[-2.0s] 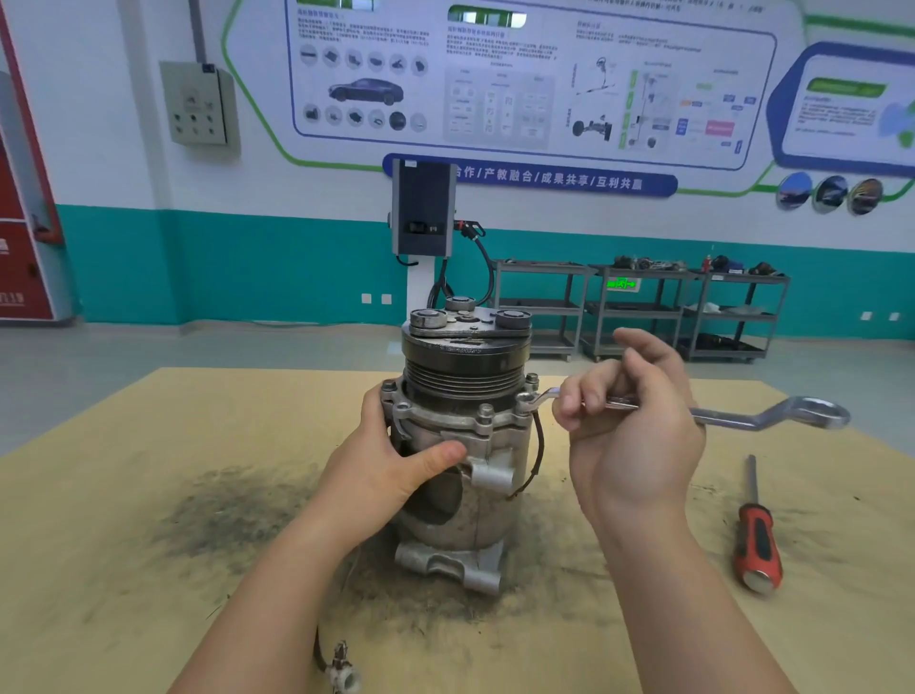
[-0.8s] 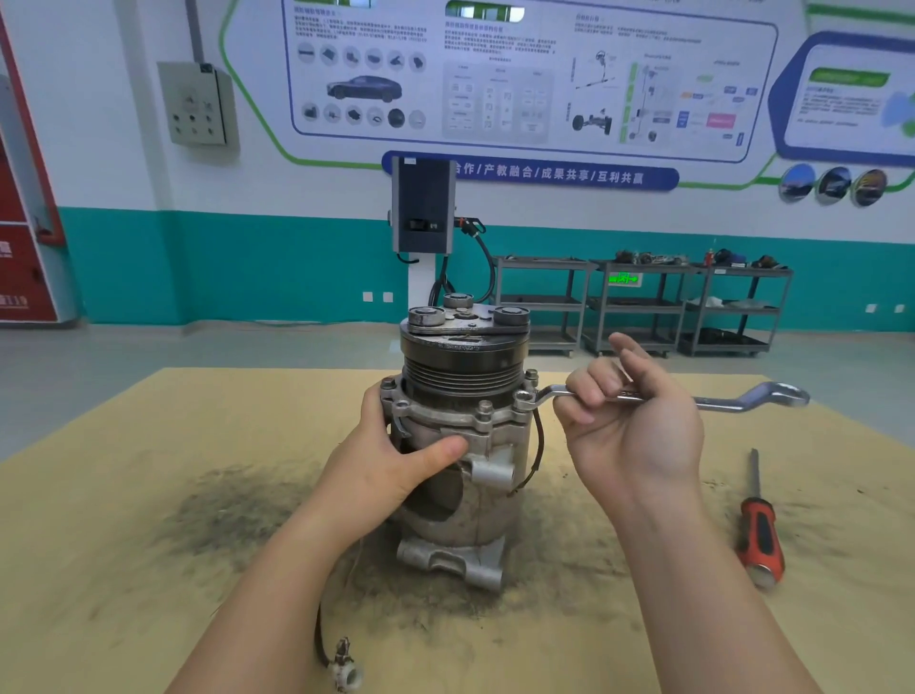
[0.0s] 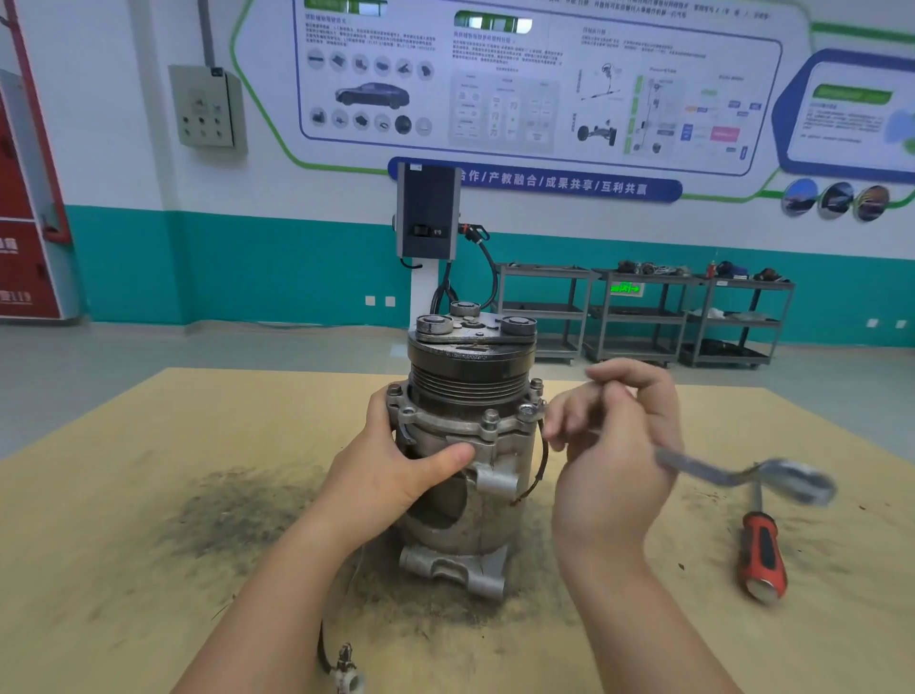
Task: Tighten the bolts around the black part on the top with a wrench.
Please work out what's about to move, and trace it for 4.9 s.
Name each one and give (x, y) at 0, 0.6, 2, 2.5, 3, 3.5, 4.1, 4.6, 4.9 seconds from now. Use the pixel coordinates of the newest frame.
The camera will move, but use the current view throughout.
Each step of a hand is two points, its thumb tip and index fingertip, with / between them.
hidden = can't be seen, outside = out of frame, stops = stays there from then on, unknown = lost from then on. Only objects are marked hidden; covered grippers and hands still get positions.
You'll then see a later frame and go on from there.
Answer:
silver offset ring wrench: (672, 458) (674, 409) (679, 430) (669, 409) (679, 428) (688, 412) (624, 473) (652, 395) (684, 438)
right hand: (597, 389)/(585, 378) (608, 377)/(607, 361) (620, 368)/(602, 359) (623, 369)/(619, 347) (619, 387)/(616, 367) (622, 374)/(622, 350) (577, 380)/(555, 371) (602, 373)/(602, 352) (610, 388)/(606, 374)

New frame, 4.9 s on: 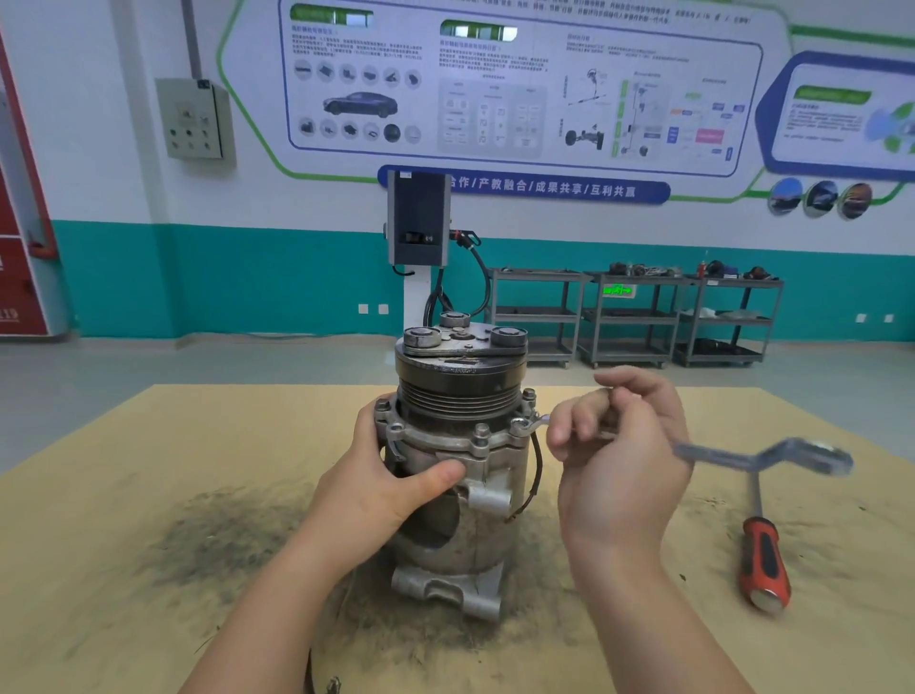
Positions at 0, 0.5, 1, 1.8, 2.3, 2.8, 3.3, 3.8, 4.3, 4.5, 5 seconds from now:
silver offset ring wrench: (681, 449) (708, 424) (668, 409) (646, 372) (693, 439) (677, 379) (645, 385) (627, 400) (553, 484) (563, 459) (657, 385)
metal compressor with black pulley: (455, 462) (476, 454) (475, 454) (472, 454) (477, 455) (479, 452) (480, 448) stops
left hand: (464, 470)/(412, 394) (513, 464)/(413, 387) (464, 446)/(405, 375) (478, 455)/(407, 374) (477, 461)/(409, 377) (468, 470)/(414, 385) (486, 475)/(438, 396) (514, 510)/(441, 413) (497, 448)/(424, 421) (492, 470)/(428, 423) (503, 505)/(450, 409)
right hand: (603, 398)/(599, 385) (631, 377)/(635, 360) (612, 378)/(610, 359) (601, 348)/(595, 323) (616, 374)/(606, 372) (607, 354)/(606, 327) (621, 324)/(600, 332) (597, 360)/(599, 362) (504, 377)/(522, 438) (503, 365)/(499, 384) (621, 363)/(621, 351)

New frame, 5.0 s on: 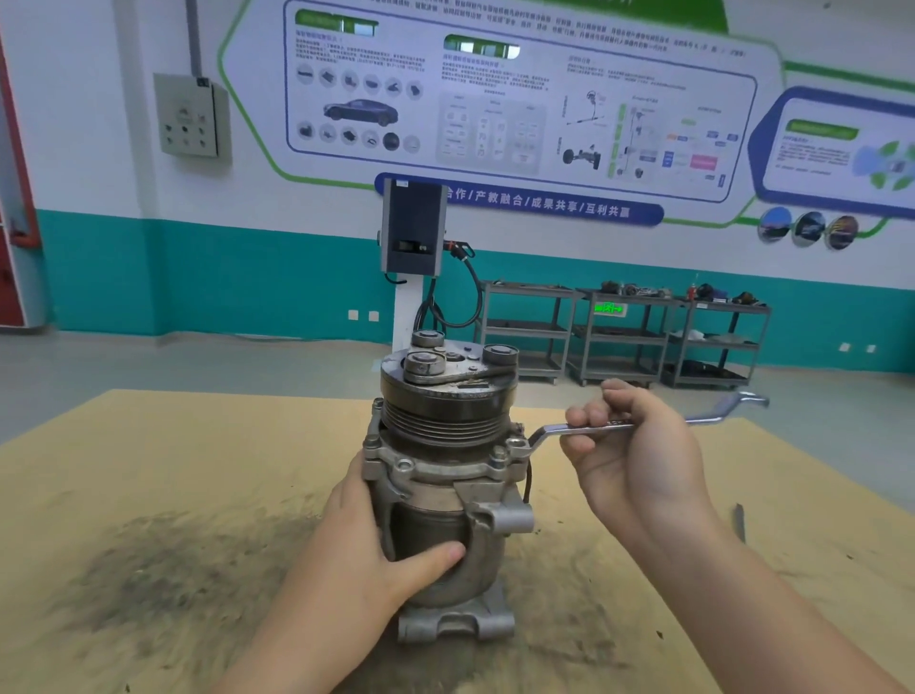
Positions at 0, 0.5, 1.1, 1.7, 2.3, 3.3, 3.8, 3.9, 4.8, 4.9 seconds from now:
silver offset ring wrench: (640, 425) (619, 427) (693, 500) (643, 444) (673, 445) (650, 439) (661, 527) (619, 536) (592, 416) (586, 416)
left hand: (462, 557)/(414, 441) (451, 550)/(414, 445) (435, 544)/(404, 452) (432, 541)/(405, 460) (438, 537)/(400, 455) (429, 500)/(413, 458) (432, 495)/(413, 450) (435, 497)/(415, 452) (451, 532)/(411, 459) (441, 543)/(407, 467)
right hand: (602, 398)/(603, 386) (582, 394)/(581, 378) (587, 398)/(594, 381) (585, 410)/(587, 396) (595, 418)/(589, 391) (583, 406)/(583, 408) (567, 444)/(538, 450) (530, 448)/(495, 451) (590, 362)/(565, 391) (574, 372)/(558, 395)

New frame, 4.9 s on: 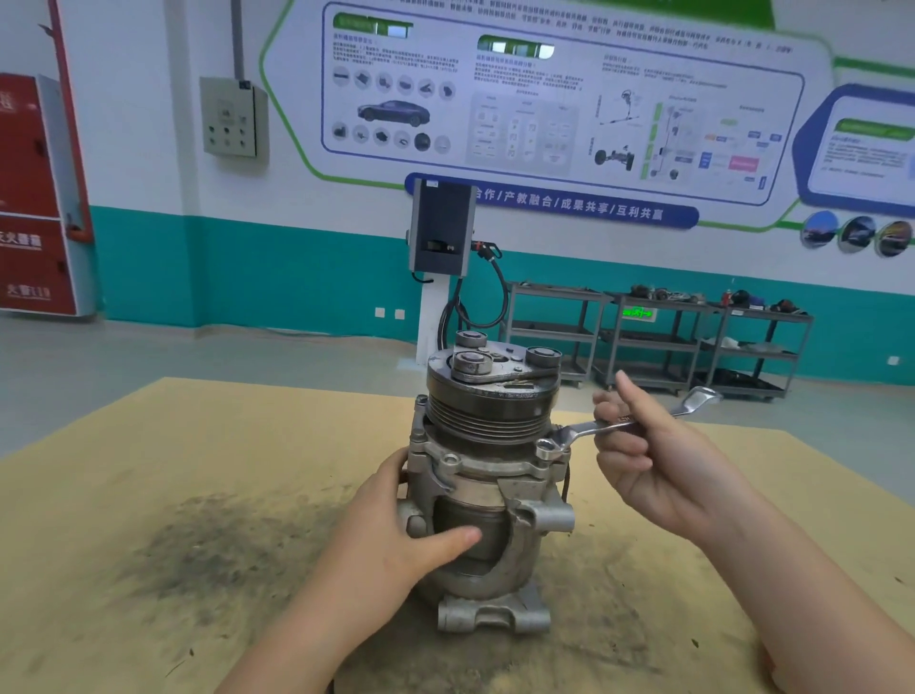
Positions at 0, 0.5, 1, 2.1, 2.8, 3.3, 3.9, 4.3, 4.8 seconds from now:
silver offset ring wrench: (626, 421) (619, 419) (644, 439) (675, 452) (717, 491) (559, 556) (651, 460) (581, 593) (667, 454)
left hand: (479, 538)/(448, 462) (466, 532)/(448, 476) (476, 541)/(434, 456) (441, 541)/(436, 482) (478, 556)/(441, 471) (481, 546)/(438, 473) (486, 539)/(437, 478) (486, 539)/(441, 467) (487, 539)/(439, 465)
right hand: (615, 376)/(598, 398) (614, 399)/(622, 403) (658, 420)/(643, 432) (675, 425)/(650, 423) (690, 445)/(661, 454) (505, 493)/(497, 485) (660, 438)/(650, 438) (517, 522)/(491, 502) (665, 430)/(645, 430)

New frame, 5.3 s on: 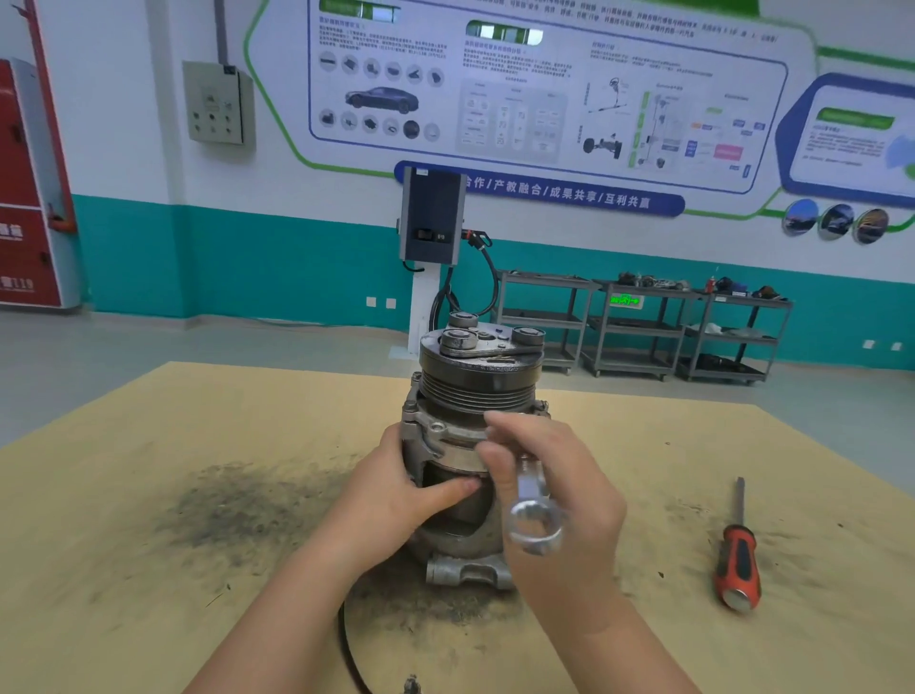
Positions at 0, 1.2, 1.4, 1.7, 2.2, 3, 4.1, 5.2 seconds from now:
silver offset ring wrench: (529, 484) (611, 474) (672, 421) (638, 416) (617, 484) (628, 413) (659, 461) (655, 427)
right hand: (496, 440)/(492, 413) (537, 423)/(511, 427) (651, 383)/(646, 370) (626, 389)/(640, 367) (571, 426)/(539, 427) (642, 390)/(604, 400) (621, 407)/(579, 433) (653, 394)/(614, 422)

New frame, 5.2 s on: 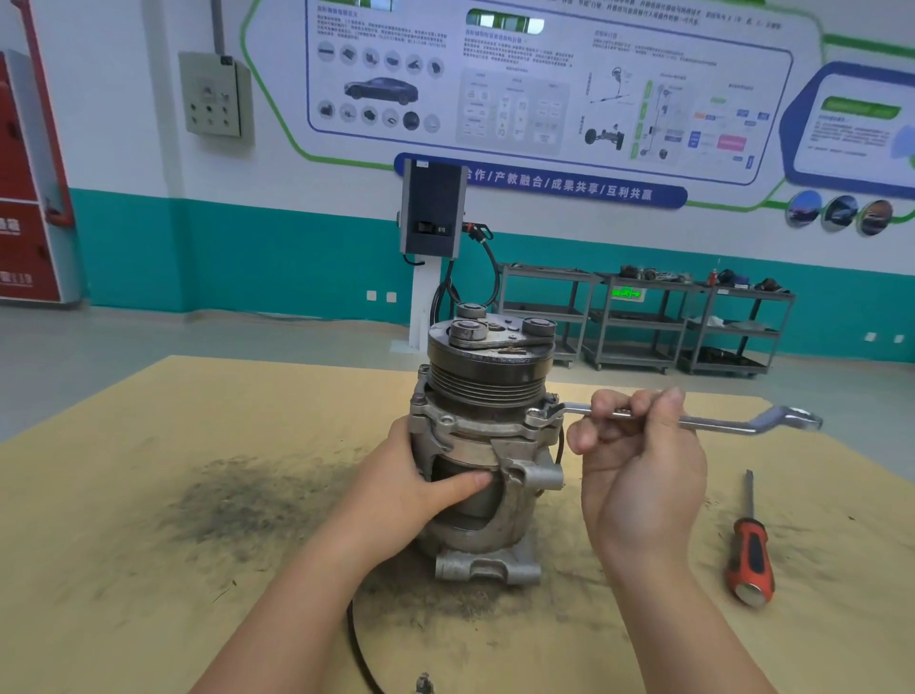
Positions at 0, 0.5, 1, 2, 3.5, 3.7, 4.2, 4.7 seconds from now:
silver offset ring wrench: (672, 419) (707, 451) (651, 410) (669, 414) (587, 380) (573, 378) (677, 481) (423, 486)
left hand: (490, 476)/(447, 428) (491, 478)/(449, 426) (491, 478)/(449, 427) (491, 475)/(448, 424) (490, 482)/(447, 428) (486, 482)/(449, 424) (486, 478)/(446, 431) (449, 463)/(435, 407)
right hand: (670, 385)/(630, 414) (658, 399)/(604, 422) (653, 380)/(632, 408) (666, 382)/(631, 398) (578, 357)/(582, 364) (563, 354)/(568, 359) (655, 443)/(637, 439) (437, 453)/(436, 434)

